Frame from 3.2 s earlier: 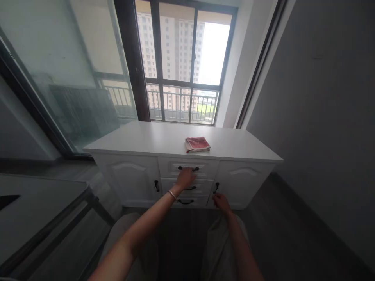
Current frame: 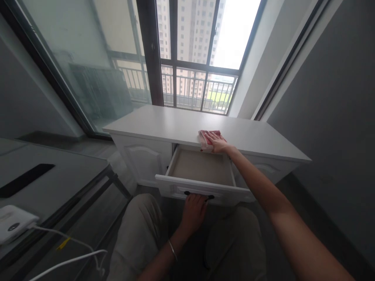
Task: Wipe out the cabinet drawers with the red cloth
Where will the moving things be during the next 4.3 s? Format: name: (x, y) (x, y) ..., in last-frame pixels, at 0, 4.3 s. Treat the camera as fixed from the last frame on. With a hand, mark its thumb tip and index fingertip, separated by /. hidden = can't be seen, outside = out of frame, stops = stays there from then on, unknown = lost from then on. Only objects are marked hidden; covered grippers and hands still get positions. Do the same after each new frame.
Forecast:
red cloth: (211, 139) (198, 169)
left hand: (205, 203)/(207, 200) (145, 188)/(145, 194)
right hand: (210, 153)/(204, 133) (199, 175)/(197, 175)

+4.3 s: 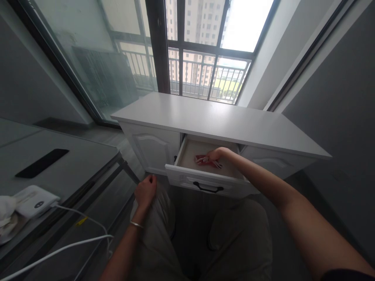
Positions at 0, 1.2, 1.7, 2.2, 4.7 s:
red cloth: (206, 161) (224, 153) (220, 152) (223, 172) (178, 160)
right hand: (208, 167)/(205, 166) (226, 155)/(225, 153) (223, 160)/(222, 154) (222, 180)/(223, 179) (180, 170)/(182, 169)

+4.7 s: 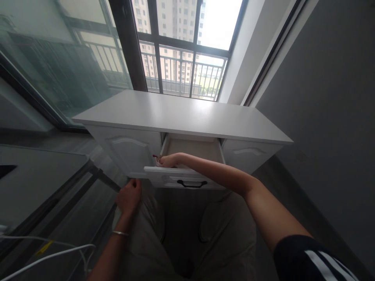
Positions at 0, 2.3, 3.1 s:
red cloth: (159, 161) (205, 165) hidden
right hand: (162, 170)/(163, 169) (203, 166)/(203, 166) (167, 176)/(162, 177)

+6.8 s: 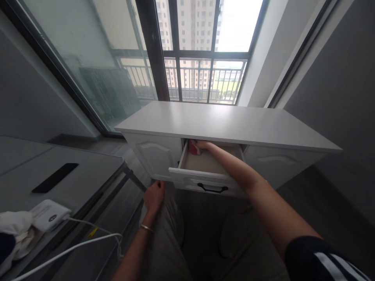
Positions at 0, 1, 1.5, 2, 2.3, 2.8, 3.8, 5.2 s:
red cloth: hidden (247, 108) (268, 130) (282, 147) (285, 160) (282, 169) (270, 186) (253, 188)
white drawer with black handle: (212, 182) (212, 182) (212, 182) (212, 182) (213, 181) (211, 167) (213, 153) (212, 152)
left hand: (162, 181)/(162, 187) (162, 182)/(162, 188) (162, 182)/(162, 188) (200, 190)/(201, 195) (220, 195)/(221, 190) (218, 177)/(218, 174) (216, 162)/(216, 155) (213, 172)/(212, 169)

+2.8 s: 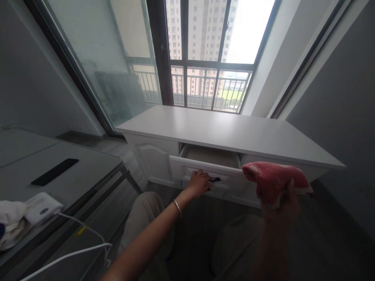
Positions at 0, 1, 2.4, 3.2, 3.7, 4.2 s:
red cloth: (275, 180) (264, 197) (248, 199) (245, 197) (247, 198) (249, 198)
white drawer with black handle: (206, 173) (210, 159) stops
white drawer with black handle: hidden (206, 177) (206, 176) (205, 176) (203, 188) (200, 207)
left hand: (212, 184)/(213, 181) (212, 168)/(213, 161) (208, 178)/(208, 175) (209, 188)/(209, 181) (205, 206)/(206, 196) (204, 229)/(205, 216)
right hand: (288, 181)/(271, 170) (275, 202)/(271, 193) (259, 205)/(257, 198) (256, 202)/(254, 196) (258, 204)/(256, 197) (259, 205)/(258, 198)

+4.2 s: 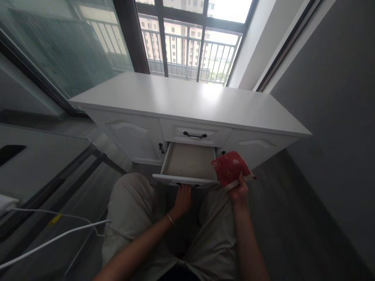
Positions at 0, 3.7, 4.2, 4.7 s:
left hand: (191, 198)/(192, 188) (183, 201)/(191, 188) (180, 198)/(187, 188) (137, 191)/(133, 181)

